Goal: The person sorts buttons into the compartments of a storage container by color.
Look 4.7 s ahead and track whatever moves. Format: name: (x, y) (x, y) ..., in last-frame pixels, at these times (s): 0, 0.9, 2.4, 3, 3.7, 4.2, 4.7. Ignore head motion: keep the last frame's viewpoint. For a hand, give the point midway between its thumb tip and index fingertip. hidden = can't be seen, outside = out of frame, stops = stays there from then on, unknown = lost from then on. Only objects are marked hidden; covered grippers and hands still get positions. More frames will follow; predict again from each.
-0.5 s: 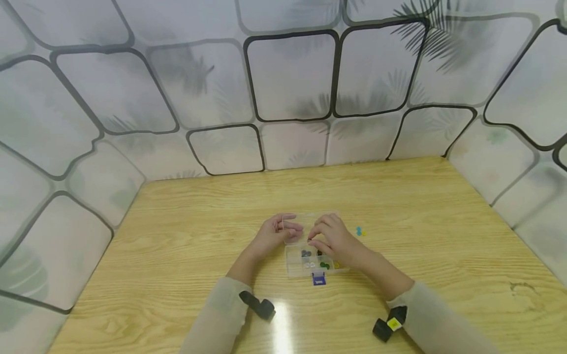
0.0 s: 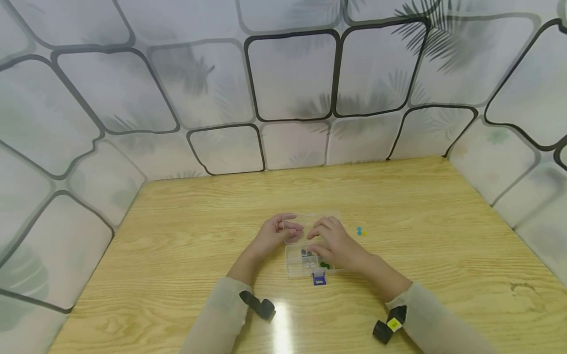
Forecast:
right hand: (308, 244) (349, 234) (364, 235) (361, 240) (342, 254) (338, 258) (345, 242)

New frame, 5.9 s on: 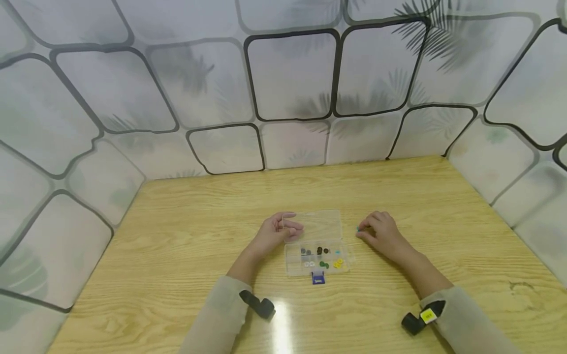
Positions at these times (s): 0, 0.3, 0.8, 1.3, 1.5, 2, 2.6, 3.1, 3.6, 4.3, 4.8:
small light blue button: (359, 232) (359, 232) hidden hidden hidden hidden (335, 252) stops
right hand: (359, 233) (358, 234) (359, 234) (355, 236) (350, 236) (338, 244) (343, 238) (354, 231) (359, 229) (358, 229) (355, 231)

